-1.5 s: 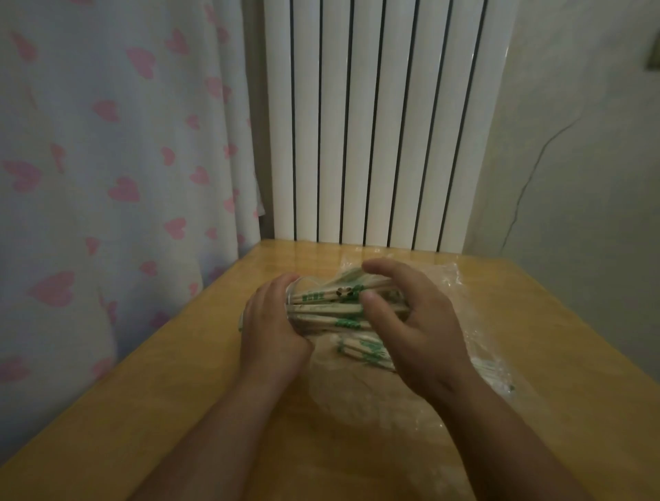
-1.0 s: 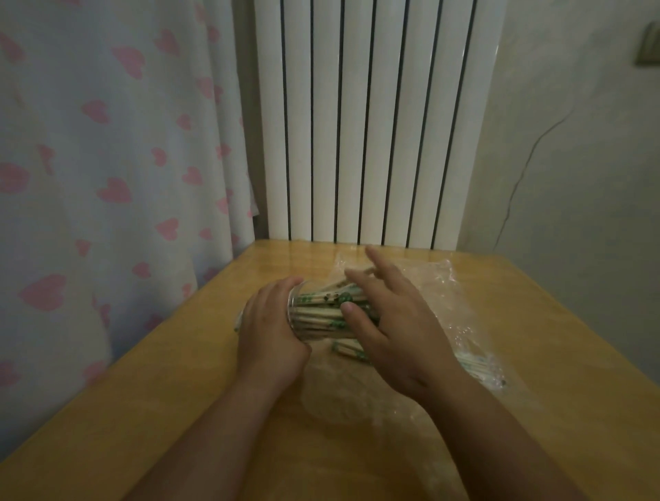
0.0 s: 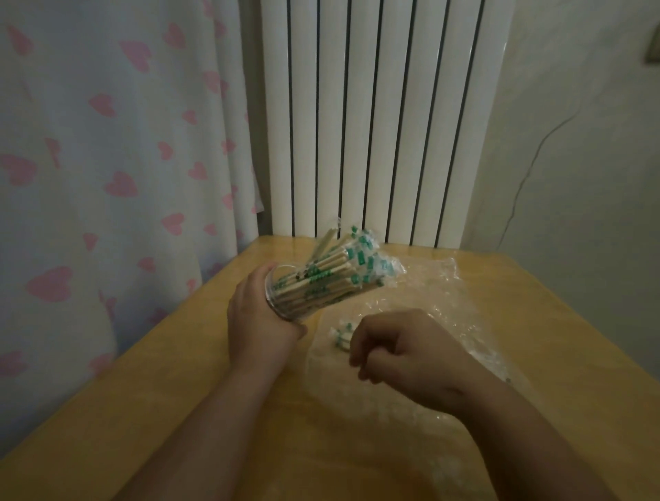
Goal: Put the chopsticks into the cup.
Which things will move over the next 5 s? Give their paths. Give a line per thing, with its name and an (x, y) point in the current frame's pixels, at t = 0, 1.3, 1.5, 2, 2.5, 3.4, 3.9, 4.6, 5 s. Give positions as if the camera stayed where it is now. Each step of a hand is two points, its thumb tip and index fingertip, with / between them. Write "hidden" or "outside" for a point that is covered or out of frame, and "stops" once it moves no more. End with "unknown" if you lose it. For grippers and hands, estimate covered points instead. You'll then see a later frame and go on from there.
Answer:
bunch of wrapped chopsticks: hidden (416, 370) (423, 384) (422, 380) (452, 346) (441, 261) (418, 281) (354, 282) (336, 285)
left hand: (308, 325)/(275, 261) (309, 329)/(279, 263) (309, 330)/(279, 264) (309, 330)/(279, 264) (310, 327)/(278, 262) (306, 332)/(291, 267) stops
right hand: (367, 350)/(349, 358) (365, 364)/(351, 356) (371, 365)/(361, 362) (374, 361)/(362, 349) (362, 328)/(384, 340) (432, 253)/(427, 244) (449, 248)/(422, 272) (386, 267)/(396, 272) (413, 270)/(388, 245)

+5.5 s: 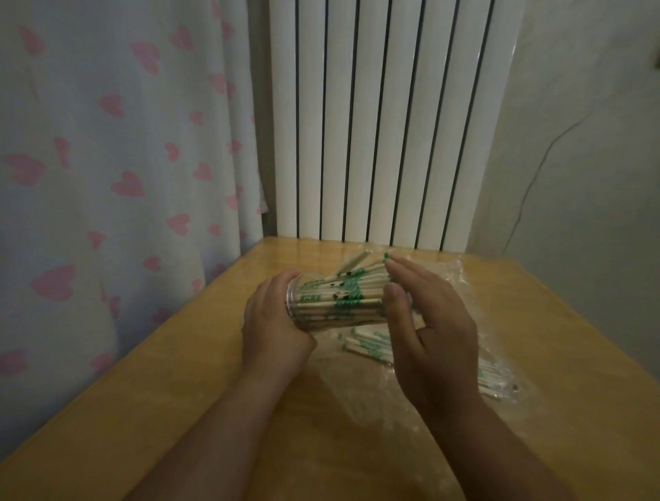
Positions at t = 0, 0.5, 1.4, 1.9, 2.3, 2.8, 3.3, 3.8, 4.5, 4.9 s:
bunch of wrapped chopsticks: hidden (414, 367) (414, 367) (427, 381) (433, 397) (482, 335) (432, 304) (439, 278) (391, 297) (378, 288)
left hand: (313, 333)/(301, 269) (312, 329)/(278, 265) (315, 333)/(286, 266) (316, 334)/(287, 267) (315, 334)/(288, 266) (317, 331)/(284, 265) (309, 333)/(285, 267) (310, 334)/(295, 270) (314, 335)/(304, 271) (313, 333)/(306, 270)
right hand: (396, 284)/(387, 255) (410, 296)/(397, 284) (362, 382)/(363, 355) (380, 358)/(371, 347) (376, 371)/(374, 370) (383, 320)/(404, 333) (410, 303)/(415, 293) (450, 258)/(427, 256) (384, 284)/(380, 282) (409, 271)/(415, 275)

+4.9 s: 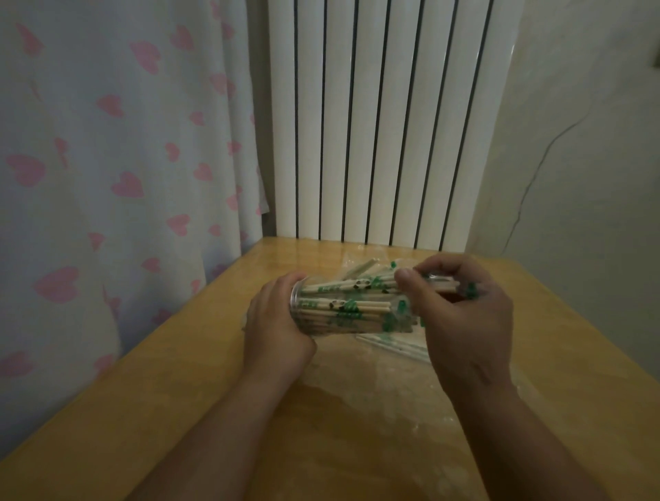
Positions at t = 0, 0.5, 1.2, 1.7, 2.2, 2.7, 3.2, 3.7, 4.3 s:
bunch of wrapped chopsticks: (376, 285) (342, 287) (336, 294) hidden hidden hidden hidden hidden hidden
left hand: (312, 333)/(305, 270) (313, 332)/(301, 269) (314, 333)/(304, 271) (315, 332)/(283, 267) (315, 333)/(286, 266) stops
right hand: (409, 270)/(414, 274) (410, 274)/(375, 285) (385, 288)/(365, 265) (413, 300)/(395, 301) (377, 375)/(357, 391) (373, 381)/(345, 386) (369, 375)/(334, 336) (346, 391)/(345, 355) (337, 370)/(350, 345)

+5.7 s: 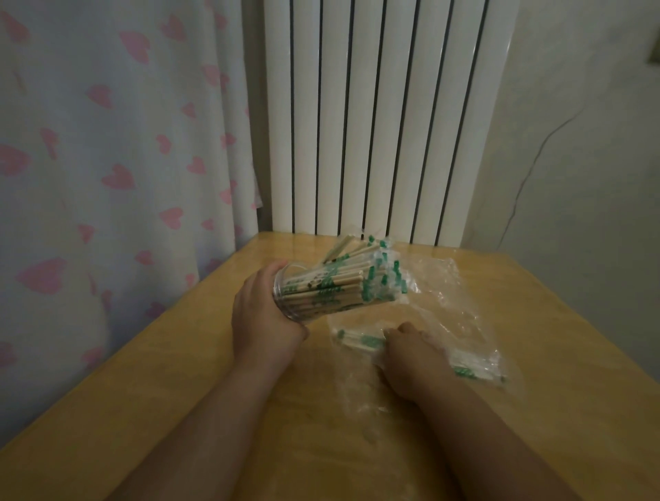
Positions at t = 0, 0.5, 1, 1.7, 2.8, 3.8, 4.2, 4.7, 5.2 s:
bunch of wrapped chopsticks: (423, 355) (429, 368) (484, 341) (421, 296) (449, 260) (403, 272) (392, 267) (368, 270) (347, 276)
left hand: (308, 329)/(287, 262) (309, 329)/(287, 263) (306, 327)/(284, 262) (304, 326)/(279, 260) (305, 325)/(301, 266) stops
right hand: (378, 350)/(383, 335) (383, 347)/(382, 345) (392, 344)/(392, 339) (392, 287)/(409, 282) (434, 235)/(417, 244) (417, 248)/(410, 267) (426, 244)/(430, 244) (455, 250)/(428, 238) (370, 273)/(376, 236)

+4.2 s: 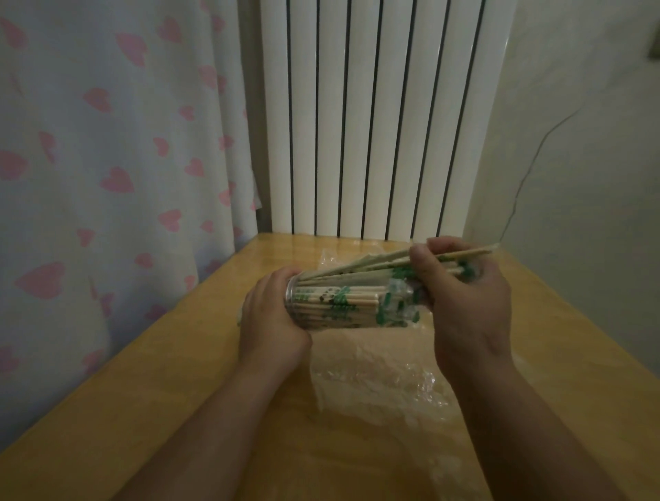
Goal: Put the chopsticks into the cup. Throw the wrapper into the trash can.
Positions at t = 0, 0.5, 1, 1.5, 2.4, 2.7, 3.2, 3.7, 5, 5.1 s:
clear plastic cup: (284, 303) (284, 303) (284, 305) (290, 308) (281, 298) (272, 317) (270, 317) stops
bunch of wrapped chopsticks: (390, 268) (366, 271) (344, 277) (344, 282) hidden hidden hidden hidden hidden hidden
clear plastic wrapper: (394, 356) (394, 356) (394, 356) (394, 356) (394, 356) (394, 356) (394, 356) (397, 337) (369, 382) (376, 381)
left hand: (310, 321)/(303, 265) (311, 323)/(303, 267) (313, 324)/(303, 269) (316, 327)/(310, 274) (321, 315)/(278, 260) (301, 295)/(253, 265) (290, 283)/(235, 261) (352, 366)/(346, 307) (355, 336)/(368, 334) (364, 332)/(362, 313)
right hand: (424, 243)/(428, 243) (454, 249)/(426, 237) (368, 274)/(374, 237) (372, 277)/(377, 241) (418, 266)/(413, 248) (388, 302)/(388, 282) (406, 309)/(415, 295) (436, 316)/(476, 303) (345, 387)/(351, 299) (355, 378)/(354, 324)

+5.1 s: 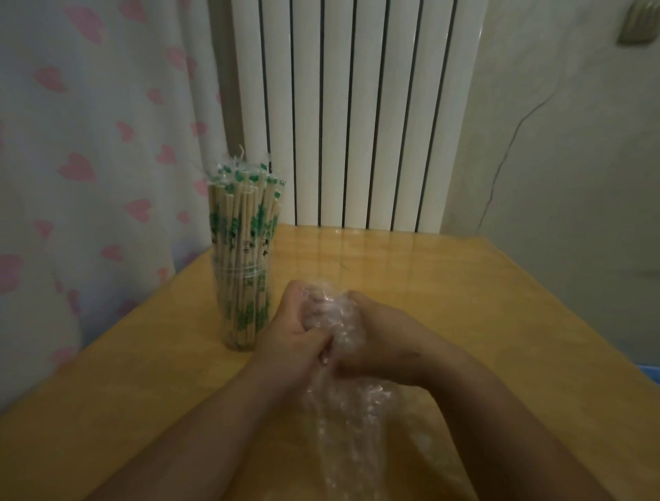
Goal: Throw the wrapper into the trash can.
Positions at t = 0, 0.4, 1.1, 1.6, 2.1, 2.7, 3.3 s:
clear plastic wrapper: (342, 362) (339, 341) (504, 404) outside outside outside outside
left hand: (337, 316)/(334, 297) (344, 307)/(336, 280) (464, 358)/(473, 323) outside/(646, 349) outside outside outside
right hand: (329, 362)/(328, 309) (343, 314)/(335, 288) (507, 361)/(502, 351) outside outside outside outside

